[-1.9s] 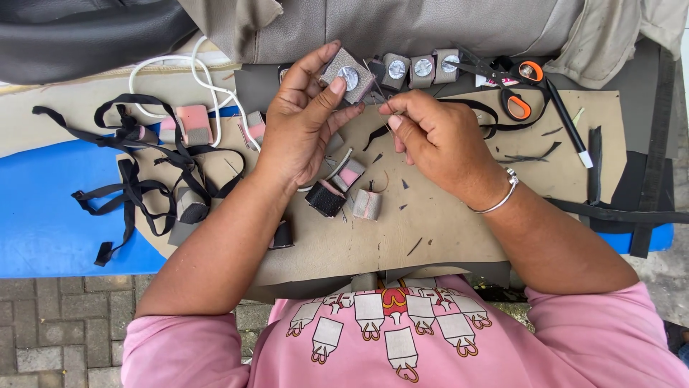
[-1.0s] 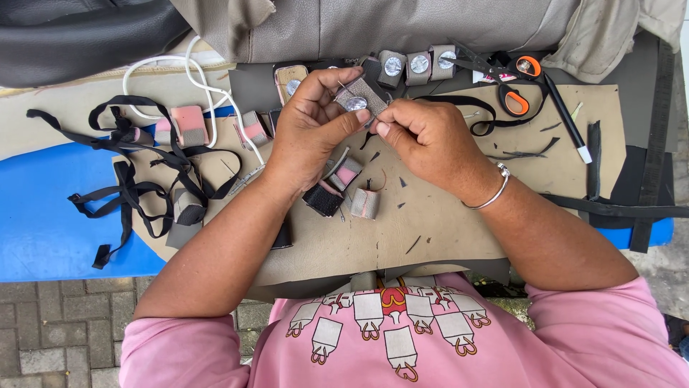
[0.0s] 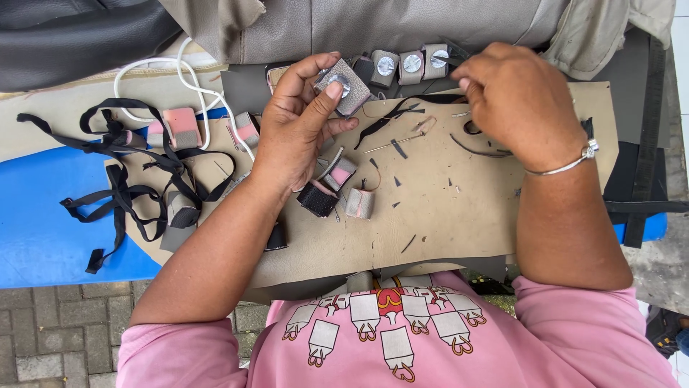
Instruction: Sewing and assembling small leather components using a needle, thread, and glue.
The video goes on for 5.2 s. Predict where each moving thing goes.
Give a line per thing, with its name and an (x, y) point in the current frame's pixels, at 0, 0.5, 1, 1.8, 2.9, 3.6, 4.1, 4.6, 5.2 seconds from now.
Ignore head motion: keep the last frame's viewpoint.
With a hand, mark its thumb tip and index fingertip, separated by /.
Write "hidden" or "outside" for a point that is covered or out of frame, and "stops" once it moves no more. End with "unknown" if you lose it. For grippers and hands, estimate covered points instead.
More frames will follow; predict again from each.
gray textured leather square: (343, 87) (354, 93) (355, 97) (360, 109) (351, 124) (347, 123) (349, 125) (345, 126) (348, 131)
round crystal button: (339, 86) (351, 92) (353, 94) (366, 103) (366, 121) (366, 117) (372, 117) (370, 118) (373, 123)
orange and black scissors: (458, 63) (473, 61) (514, 136) stops
small glue tube: (483, 74) (483, 74) (483, 74) (465, 72) (406, 104) (407, 85) (414, 79) stops
left hand: (337, 88)/(333, 59) (340, 97)/(347, 66) (344, 100)/(349, 71) (357, 115)/(355, 83) (336, 101)/(362, 93) (367, 129)/(363, 106) (373, 134)/(368, 104) (374, 133)/(365, 106) (380, 139)/(369, 111)
right hand: (469, 84)/(458, 77) (470, 74)/(482, 54) (492, 68)/(492, 71) (471, 90)/(460, 59) (412, 111)/(394, 120) (400, 105)/(396, 103) (397, 106)/(401, 99) (396, 110)/(392, 101) (408, 103)/(398, 101)

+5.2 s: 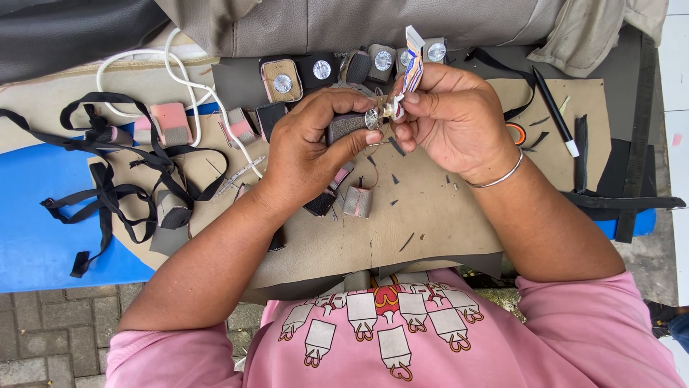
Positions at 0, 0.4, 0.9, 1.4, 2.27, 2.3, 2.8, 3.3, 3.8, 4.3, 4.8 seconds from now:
gray textured leather square: (346, 127) (348, 130) (353, 135) (347, 128) (353, 129) (353, 129) (345, 127) (340, 124) (344, 127) (349, 120) (360, 124)
round crystal button: (371, 119) (372, 122) (377, 131) (372, 121) (378, 119) (378, 119) (372, 114) (362, 103) (361, 101) (378, 120) (365, 130)
small glue tube: (409, 71) (409, 76) (408, 96) (403, 72) (441, 70) (443, 70) (464, 70) stops
left hand: (378, 135)/(367, 106) (378, 136)/(367, 111) (381, 146)/(373, 122) (376, 137)/(364, 110) (382, 135)/(373, 108) (382, 135)/(373, 108) (372, 130)/(367, 104) (361, 115)/(362, 89) (358, 110)/(370, 90) (327, 95)/(363, 74) (371, 139)/(371, 78)
right hand: (406, 99)/(396, 96) (398, 108)/(396, 105) (392, 114)/(395, 117) (393, 102)/(390, 97) (414, 92)/(414, 90) (415, 92)/(415, 88) (533, 49)/(506, 37) (494, 88)/(485, 85) (386, 107)/(392, 82) (385, 119)/(392, 117) (371, 126)/(385, 125)

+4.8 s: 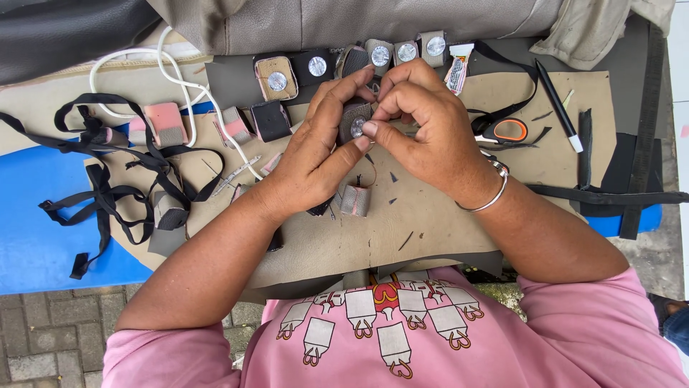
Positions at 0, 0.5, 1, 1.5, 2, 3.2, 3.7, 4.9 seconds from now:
gray textured leather square: (354, 123) (321, 95) (323, 88) (325, 92) (328, 118) (315, 46) outside outside
round crystal button: (360, 128) (325, 94) (317, 82) (321, 85) hidden (320, 47) outside outside
long needle with thread: (377, 140) (376, 140) (377, 142) (393, 137) (388, 99) outside outside outside
left hand: (366, 138)/(364, 75) (323, 91)/(309, 38) (313, 81)/(321, 55) (327, 91)/(327, 59) (351, 107)/(359, 112) (335, 76)/outside outside outside
right hand: (365, 124)/(380, 123) (400, 138)/(400, 129) (400, 140)/(399, 129) (420, 137)/(414, 137) (405, 109)/(389, 109) (479, 42)/(459, 35) outside (395, 15)/(388, 32)

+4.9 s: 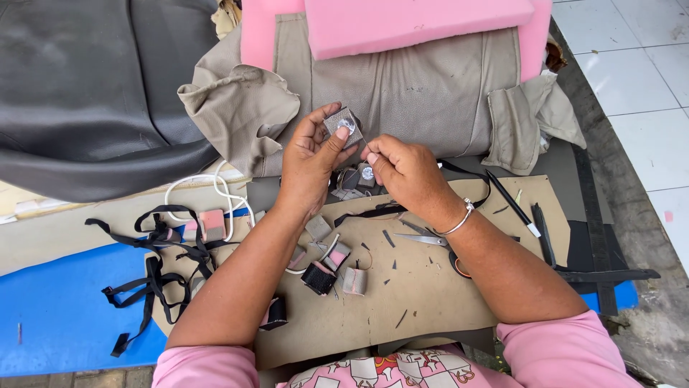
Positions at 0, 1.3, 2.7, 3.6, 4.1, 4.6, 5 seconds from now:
gray textured leather square: (343, 127) (349, 126) (352, 138) (364, 161) (362, 162) (354, 158) (347, 150)
round crystal button: (346, 127) (349, 125) (348, 132) (365, 153) (366, 155) (356, 150) (348, 142)
long needle with thread: (364, 141) (359, 141) (349, 124) (375, 135) (387, 121) (481, 53) (617, 46)
left hand: (344, 128)/(335, 104) (352, 127)/(343, 106) (352, 132)/(339, 125) (374, 157)/(365, 141) (371, 159)/(364, 143) (362, 154)/(353, 142) (354, 146)/(344, 135)
right hand: (372, 152)/(369, 161) (364, 150)/(359, 156) (356, 149)/(362, 137) (369, 137)/(365, 135) (379, 129)/(380, 130) (464, 72)/(463, 79) (620, 53)/(605, 62)

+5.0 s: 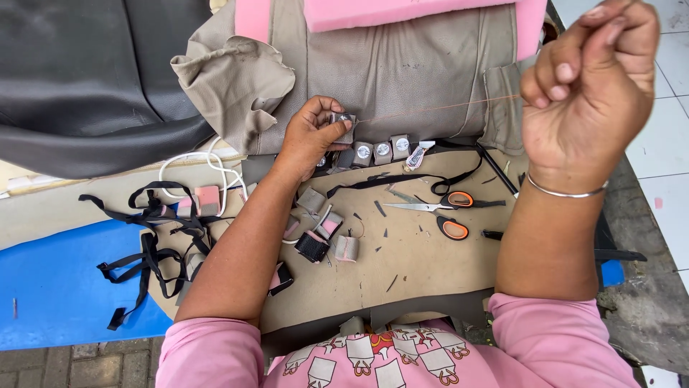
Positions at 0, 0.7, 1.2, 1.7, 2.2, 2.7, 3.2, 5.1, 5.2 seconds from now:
gray textured leather square: (342, 128) (341, 106) (341, 103) (347, 108) (349, 112) (363, 137) (361, 136) (373, 164) (373, 163)
round crystal button: (343, 120) (337, 99) (337, 98) (345, 103) (349, 110) (366, 132) (363, 131) (375, 164) (375, 162)
long needle with thread: (608, 11) (365, 115) (359, 108) (352, 110) (348, 103) (369, 120) (374, 112) hidden hidden
left hand: (349, 124)/(340, 113) (338, 99)/(327, 93) (338, 98)/(326, 91) (339, 100)/(332, 96) (352, 111)/(337, 99) (372, 136)/(359, 116) (369, 137)/(357, 118) (362, 164)/(362, 134) (335, 169)/(352, 143)
right hand: (611, 17)/(597, 28) (374, 125)/(367, 112) (368, 118)/(367, 111) (361, 126)/(362, 123) (356, 126)/(363, 126) (369, 117)/(370, 111) (367, 114)/(365, 108) (673, 77)/(667, 100) (662, 63)/(652, 83)

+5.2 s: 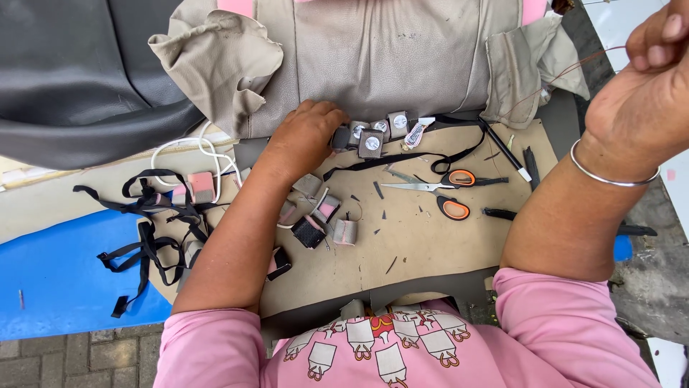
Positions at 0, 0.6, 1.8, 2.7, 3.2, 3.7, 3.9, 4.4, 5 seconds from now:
black leather piece with crystal button: hidden hidden hidden (273, 181) (251, 173) (318, 247) (297, 219) (256, 148) (322, 83)
beige leather and foam piece: (346, 232) (346, 232) (346, 232) (314, 200) (297, 235) hidden hidden hidden hidden
gray and pink foam piece: (326, 207) (326, 207) (325, 173) (293, 197) (273, 212) (269, 218) (269, 218) (269, 218) hidden
black and pink foam piece: (279, 262) (279, 262) (279, 262) (279, 262) (279, 262) (279, 262) (205, 253) hidden hidden
left hand: (330, 151)/(347, 123) (336, 153)/(343, 126) (297, 207)/(287, 167) (270, 187)/(274, 197) (247, 183)/(257, 174) (319, 255)/(313, 240) (302, 228)/(286, 215) (253, 156)/(275, 142) (296, 75)/(331, 62)
right hand: (685, 19)/(672, 43) outside/(634, 40) (331, 164)/(330, 170) (309, 198)/(309, 187) (286, 224)/(283, 182) (308, 203)/(296, 180) (316, 187)/(307, 169) (332, 143)/(315, 123) (370, 102)/(360, 88)

